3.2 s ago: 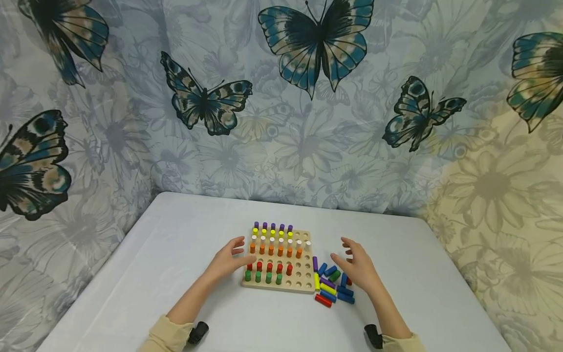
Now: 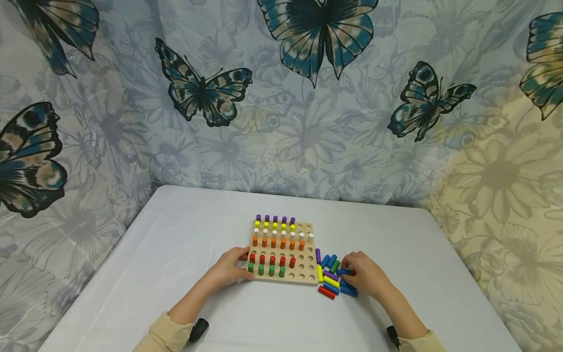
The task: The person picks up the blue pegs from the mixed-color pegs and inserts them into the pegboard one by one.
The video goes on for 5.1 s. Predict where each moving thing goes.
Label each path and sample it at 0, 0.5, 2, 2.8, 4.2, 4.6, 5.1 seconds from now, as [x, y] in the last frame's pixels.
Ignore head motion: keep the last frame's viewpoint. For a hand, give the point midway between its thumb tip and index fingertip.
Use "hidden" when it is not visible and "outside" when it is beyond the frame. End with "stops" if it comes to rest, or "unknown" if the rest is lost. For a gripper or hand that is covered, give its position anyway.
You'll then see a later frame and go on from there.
blue peg: [346, 272] [345, 271] [306, 245] [272, 244] [253, 249] stops
right hand: [350, 275] [348, 273] [312, 247] [278, 245] [258, 249] [259, 250] [264, 247]

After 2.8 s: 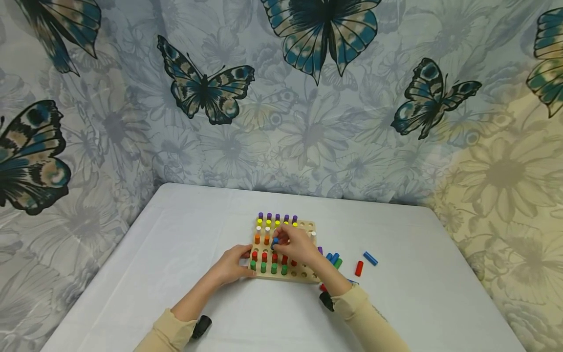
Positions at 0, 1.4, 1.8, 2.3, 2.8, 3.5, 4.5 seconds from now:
blue peg: [274, 242] [255, 247] stops
right hand: [281, 243] [261, 247] [261, 248] [266, 245] [283, 245] [306, 251] [362, 255]

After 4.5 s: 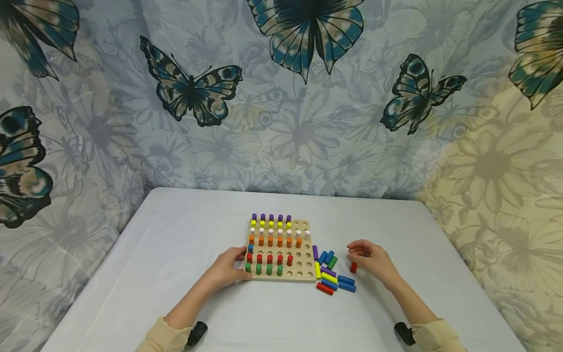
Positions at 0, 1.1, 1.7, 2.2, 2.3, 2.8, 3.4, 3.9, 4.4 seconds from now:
blue peg: hidden [363, 252] [361, 251] [355, 249] [353, 247] [342, 246] [329, 243] [318, 240] [306, 239]
right hand: [357, 252] [371, 254] [369, 254] [362, 252] [361, 251] [349, 248] [336, 245] [325, 242] [313, 239]

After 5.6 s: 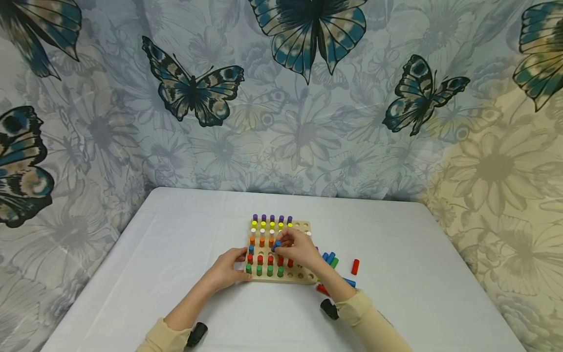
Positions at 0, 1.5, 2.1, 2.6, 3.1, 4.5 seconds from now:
blue peg: [276, 245] [262, 249] stops
right hand: [284, 246] [269, 250] [268, 251] [270, 251] [279, 248] [325, 255]

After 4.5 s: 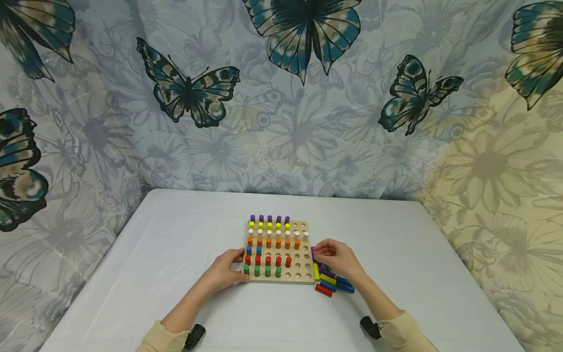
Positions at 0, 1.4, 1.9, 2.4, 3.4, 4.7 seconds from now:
blue peg: [344, 282] [344, 282] [341, 277] [342, 277] [339, 271] [314, 258]
right hand: [322, 255] [348, 276] [347, 278] [346, 279] [344, 273] [320, 258]

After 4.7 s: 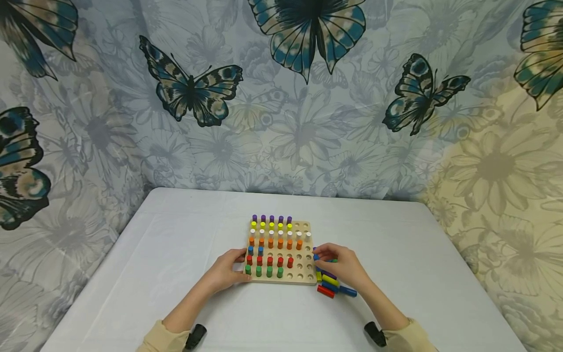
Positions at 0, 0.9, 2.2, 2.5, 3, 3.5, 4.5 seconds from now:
blue peg: [317, 259] [300, 251] [273, 251] stops
right hand: [322, 259] [305, 251] [279, 250] [279, 251] [277, 251] [276, 252] [288, 249]

